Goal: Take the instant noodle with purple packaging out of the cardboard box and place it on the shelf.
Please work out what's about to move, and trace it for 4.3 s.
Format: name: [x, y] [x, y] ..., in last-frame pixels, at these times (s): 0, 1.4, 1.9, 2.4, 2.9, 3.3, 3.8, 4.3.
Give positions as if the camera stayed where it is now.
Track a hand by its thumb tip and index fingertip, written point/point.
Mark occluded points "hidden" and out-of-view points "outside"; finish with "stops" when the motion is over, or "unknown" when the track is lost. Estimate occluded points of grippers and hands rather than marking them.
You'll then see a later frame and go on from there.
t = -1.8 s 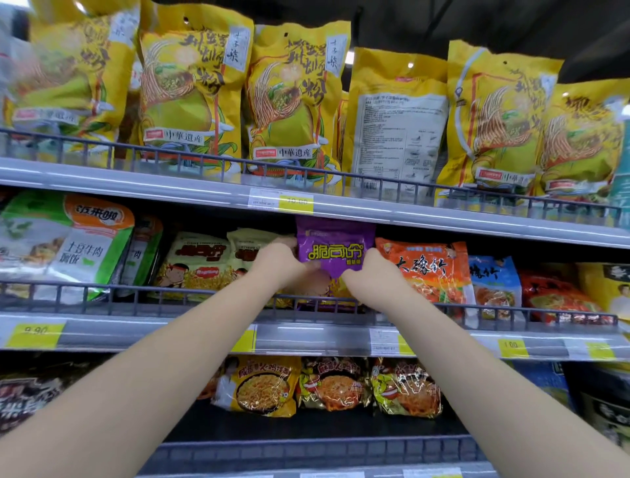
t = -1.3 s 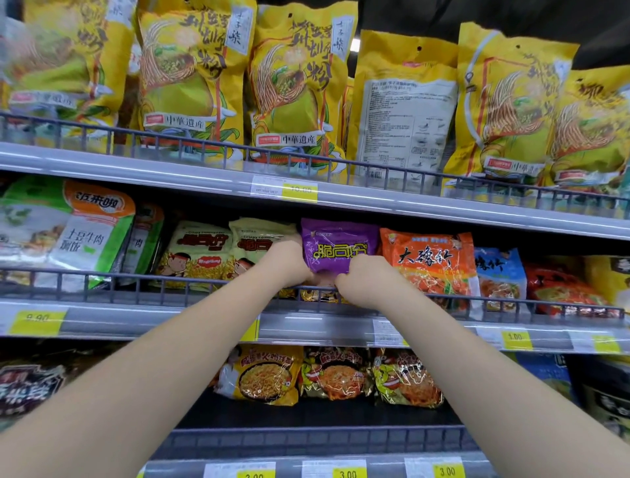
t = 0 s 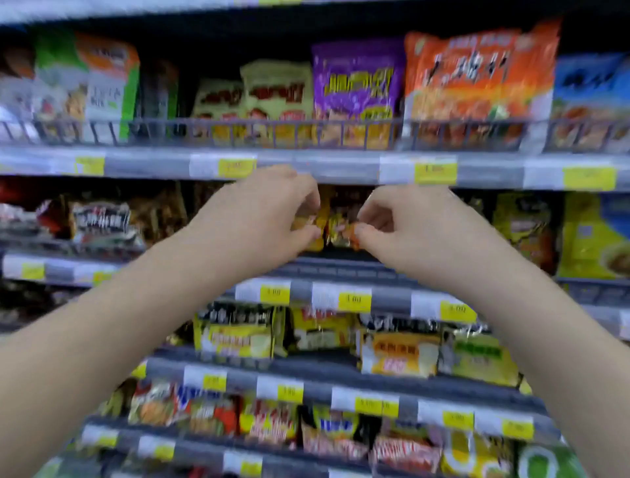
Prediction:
left hand: [324, 227]/[317, 202] outside outside outside outside outside outside outside
right hand: [355, 224]/[360, 227] outside outside outside outside outside outside outside

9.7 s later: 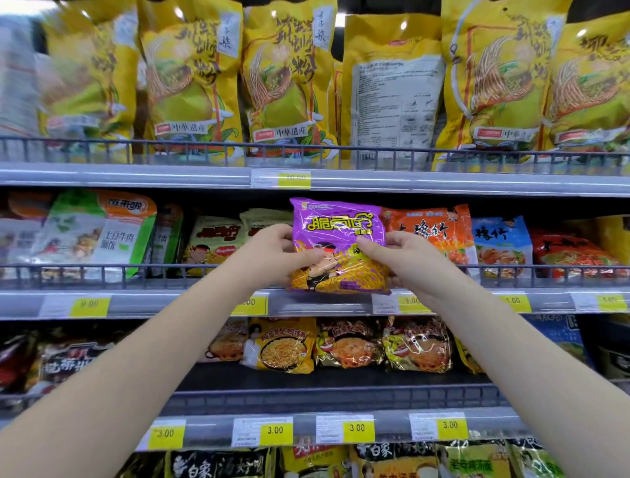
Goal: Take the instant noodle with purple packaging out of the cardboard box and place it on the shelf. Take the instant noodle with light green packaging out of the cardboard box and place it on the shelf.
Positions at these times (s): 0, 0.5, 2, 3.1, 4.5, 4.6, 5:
purple instant noodle packet: [339, 245] [335, 227] [339, 240] stops
left hand: [326, 247]/[313, 241] [322, 225]/[296, 216] [335, 310]/[326, 285] outside outside outside outside
right hand: [355, 241]/[361, 245] [367, 221]/[361, 214] [359, 310]/[359, 300] outside outside outside outside

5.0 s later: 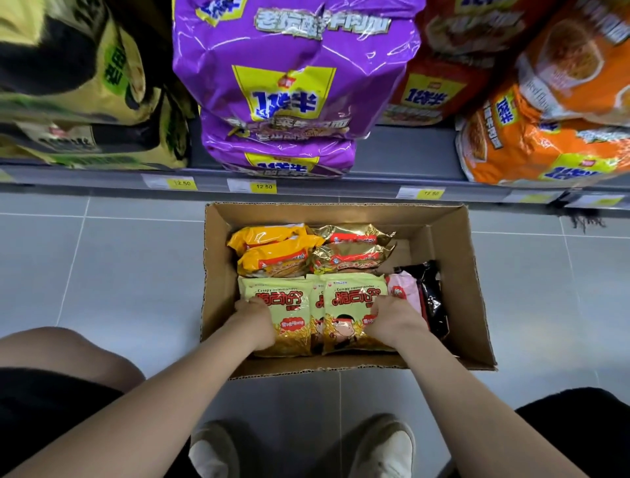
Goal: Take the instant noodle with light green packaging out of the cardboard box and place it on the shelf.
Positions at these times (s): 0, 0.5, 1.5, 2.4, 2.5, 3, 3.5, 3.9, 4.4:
light green instant noodle packet: [279, 315] [294, 311] [269, 282] hidden hidden hidden hidden hidden hidden
light green instant noodle packet: [354, 311] [354, 312] [381, 292] hidden hidden hidden hidden hidden hidden
left hand: [274, 332]/[249, 297] [290, 316]/[269, 294] [267, 290]/[248, 267] unknown
right hand: [370, 326]/[373, 311] [380, 315]/[389, 299] [390, 301]/[392, 289] unknown

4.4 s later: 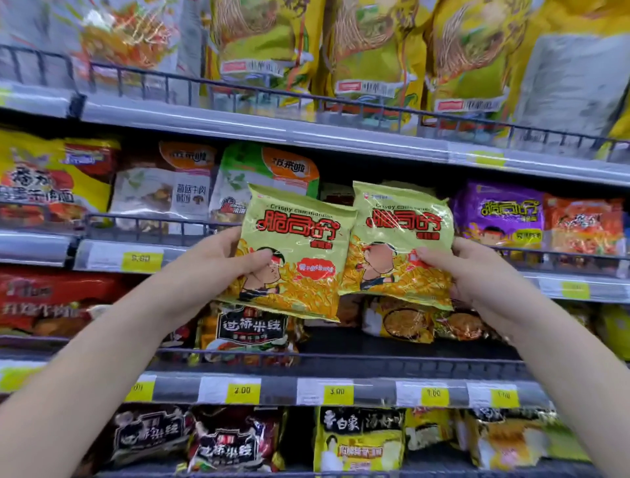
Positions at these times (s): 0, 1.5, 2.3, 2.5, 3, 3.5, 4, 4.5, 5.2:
light green instant noodle packet: [290, 252] [290, 221] [362, 218] [388, 214] [421, 200] [419, 205] [419, 214] [421, 214] [448, 218]
light green instant noodle packet: [399, 245] [349, 212] hidden hidden hidden [345, 207] stops
left hand: [279, 252]/[283, 238] [270, 228]/[271, 212] [347, 221]/[343, 213] [371, 216]/[368, 213] [399, 210]/[381, 181] [404, 226]/[399, 218] [408, 228]/[394, 225] [400, 218]/[392, 205] [400, 266]/[396, 255]
right hand: [414, 250]/[411, 246] [353, 217]/[376, 212] [406, 198]/[396, 207] [415, 221]/[417, 205] [436, 200]/[455, 198] [433, 216]/[441, 214] [424, 226]/[429, 228] [418, 221]/[425, 218] [448, 275]/[444, 260]

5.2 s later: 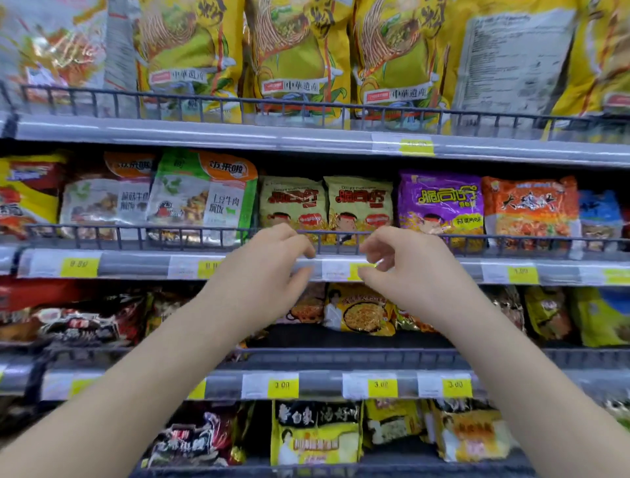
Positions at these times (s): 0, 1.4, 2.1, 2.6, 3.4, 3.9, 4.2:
left hand: [310, 261]/[313, 250] outside outside outside outside outside outside
right hand: [361, 267]/[360, 253] outside outside outside outside outside outside

